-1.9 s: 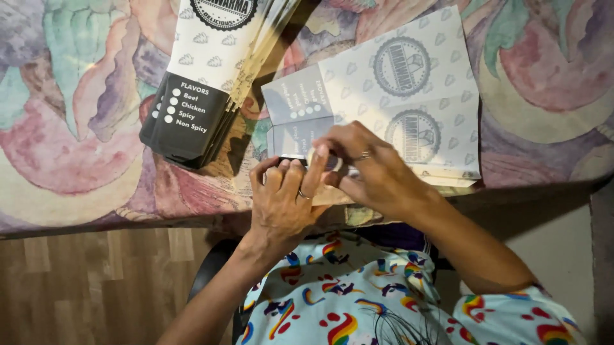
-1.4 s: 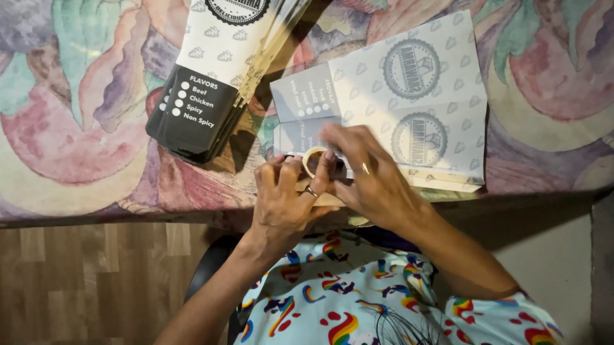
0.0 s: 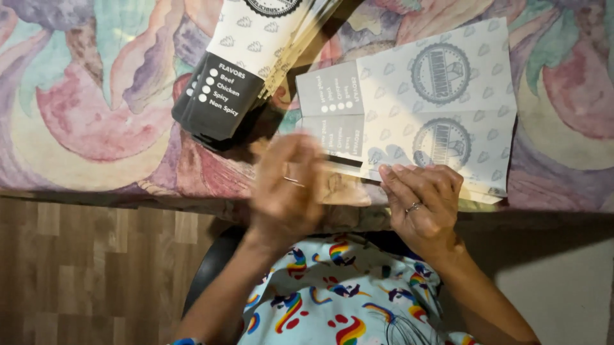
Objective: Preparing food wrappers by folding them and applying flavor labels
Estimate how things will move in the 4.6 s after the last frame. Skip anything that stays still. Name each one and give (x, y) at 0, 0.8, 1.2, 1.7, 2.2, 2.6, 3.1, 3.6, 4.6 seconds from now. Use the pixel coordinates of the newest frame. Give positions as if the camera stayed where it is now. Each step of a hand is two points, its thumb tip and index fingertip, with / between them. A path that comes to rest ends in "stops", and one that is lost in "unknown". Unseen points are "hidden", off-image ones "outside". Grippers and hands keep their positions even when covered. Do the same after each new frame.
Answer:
black and white shawarma wrapper: (411, 119) (410, 117) (411, 118) (415, 119) (454, 59) (410, 108) (402, 101) (403, 110) (407, 130)
left hand: (325, 165)/(324, 147) (295, 164)/(301, 145) (324, 164)/(314, 166) (337, 153)/(347, 147) (363, 192)/(348, 178) (363, 189)/(353, 168) (372, 186)/(358, 147) (375, 189)/(355, 147) (332, 144)/(336, 144)
right hand: (383, 176)/(381, 169) (389, 173)/(385, 170) (385, 171)/(387, 172) (383, 170)/(390, 169) (469, 136)/(471, 151) (382, 160)/(389, 166) (401, 73)/(399, 73) (409, 38)/(421, 34) (393, 155)/(391, 157)

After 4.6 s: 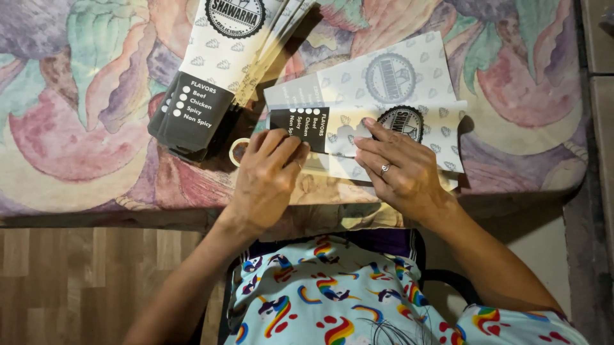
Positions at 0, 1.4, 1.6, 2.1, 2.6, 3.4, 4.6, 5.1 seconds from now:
small cream-colored round cap: (242, 151) (242, 151) (242, 151) (242, 151) (242, 151) (242, 151) (261, 115) (439, 110)
black and white shawarma wrapper: (366, 131) (370, 134) (370, 135) (371, 137) (370, 137) (370, 136) (383, 137) (362, 134)
left hand: (302, 150)/(306, 149) (312, 157)/(308, 164) (320, 156)/(317, 163) (321, 156)/(334, 151) (338, 164)/(338, 155) (371, 201)/(376, 155) (347, 207)/(381, 176) (344, 170)/(373, 158)
right hand: (356, 154)/(355, 157) (425, 169)/(428, 162) (425, 175)/(426, 167) (434, 173)/(432, 173) (442, 175)/(416, 168) (443, 201)/(408, 170) (270, 130)/(257, 119) (425, 127)/(427, 114)

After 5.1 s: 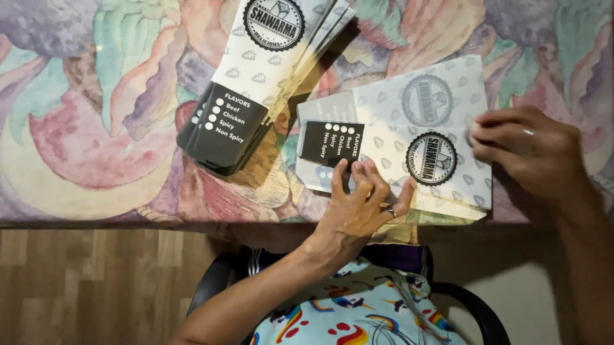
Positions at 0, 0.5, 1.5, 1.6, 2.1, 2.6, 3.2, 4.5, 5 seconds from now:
small cream-colored round cap: (477, 134) (481, 135) (488, 138) (478, 137) (475, 169) (472, 200) (504, 121) (540, 132) (540, 132)
black and white shawarma wrapper: (396, 153) (392, 154) (397, 155) (398, 157) (402, 153) (408, 159) (402, 160) (263, 79) (254, 86)
black and white shawarma wrapper: (400, 110) (400, 110) (400, 110) (400, 110) (400, 110) (400, 110) (400, 110) (401, 139) (399, 137)
left hand: (373, 188)/(408, 180) (367, 194)/(407, 181) (374, 189)/(408, 180) (375, 190)/(410, 182) (377, 193)/(413, 181) (374, 197)/(414, 178) (373, 183)/(384, 178) (269, 130)/(245, 63) (356, 202)/(355, 180)
right hand: (462, 151)/(467, 138) (392, 134)/(384, 127) (480, 153)/(487, 136) (464, 154)/(469, 140) (431, 138)/(429, 129) (460, 209)/(465, 198) (481, 130)/(493, 115) (421, 210)/(430, 196) (422, 209)/(424, 197)

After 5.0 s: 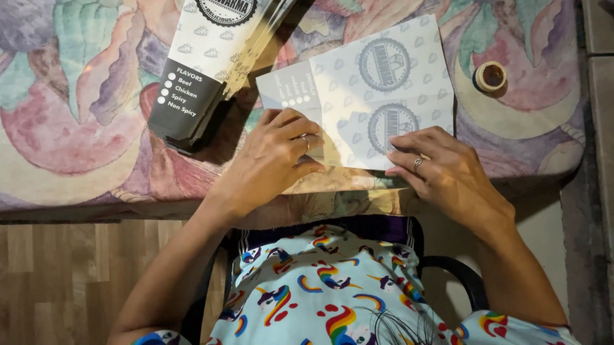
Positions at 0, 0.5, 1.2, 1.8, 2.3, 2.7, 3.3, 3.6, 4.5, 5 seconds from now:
left hand: (321, 167)/(318, 145) (320, 163)/(316, 148) (323, 161)/(317, 146) (315, 146)/(322, 146) (323, 162)/(319, 151) (324, 152)/(323, 149) (319, 149)/(322, 149) (299, 157)/(299, 152) (278, 138)/(272, 146) (278, 137)/(270, 145)
right hand: (387, 169)/(387, 157) (389, 166)/(387, 157) (387, 170)/(387, 157) (383, 155)/(383, 155) (365, 162)/(370, 155) (362, 161)/(366, 152) (342, 158)/(344, 154) (333, 158)/(334, 158) (330, 150)/(337, 154) (332, 147)/(336, 147)

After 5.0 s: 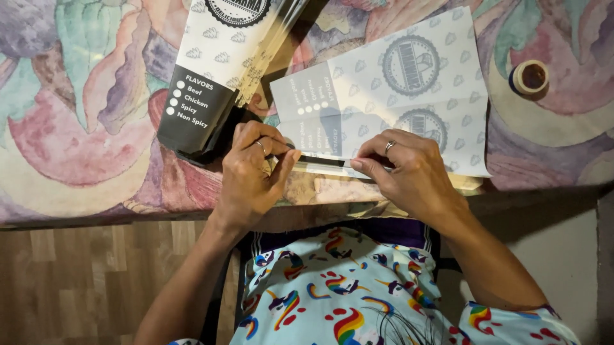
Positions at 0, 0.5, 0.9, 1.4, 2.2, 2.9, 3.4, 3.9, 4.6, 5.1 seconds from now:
small cream-colored round cap: (530, 78) (530, 78) (530, 78) (530, 78) (530, 78) (530, 78) (530, 78) (530, 80) (439, 177) (409, 174)
left hand: (296, 148)/(287, 157) (300, 153)/(309, 158) (313, 187)/(327, 165) (348, 203)/(357, 164) (333, 171)/(404, 170) (337, 173)/(410, 171) (345, 202)/(401, 168) (328, 175)/(403, 167) (336, 175)/(402, 164) (339, 175)/(403, 165)
right hand: (353, 158)/(357, 159) (355, 159)/(357, 159) (379, 164)/(381, 164) (391, 166)/(393, 164) (427, 171)/(433, 169) (450, 172)/(464, 174) (458, 170)/(477, 163) (505, 90)/(527, 87) (432, 192)/(445, 180) (411, 193)/(422, 182)

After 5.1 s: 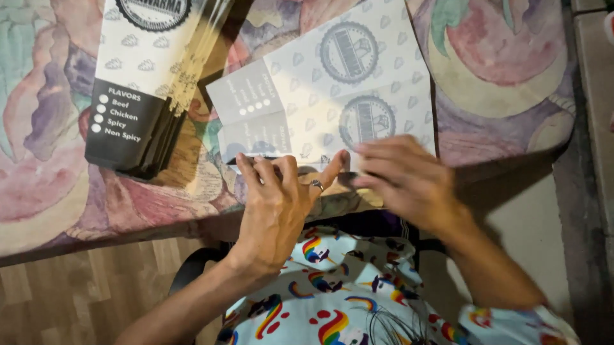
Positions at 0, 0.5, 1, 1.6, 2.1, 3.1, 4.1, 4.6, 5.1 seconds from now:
small cream-colored round cap: (359, 163) (355, 167) (355, 166) (397, 158) (401, 158) (415, 158) (335, 171) (312, 161) (278, 157)
black and white shawarma wrapper: (326, 97) (325, 96) (327, 96) (329, 104) (326, 103) (332, 99) stops
left hand: (288, 173)/(346, 154) (277, 181)/(342, 147) (291, 176)/(345, 152) (292, 175)/(347, 153) (281, 180)/(341, 150) (275, 175)/(352, 157) (309, 207)/(295, 160) (311, 202)/(293, 154) (314, 203)/(293, 157)
right hand: (361, 182)/(369, 169) (346, 177)/(351, 171) (358, 186)/(361, 170) (392, 179)/(394, 168) (393, 174)/(397, 168) (404, 177)/(412, 169) (318, 182)/(313, 171) (303, 181)/(292, 134) (306, 183)/(309, 156)

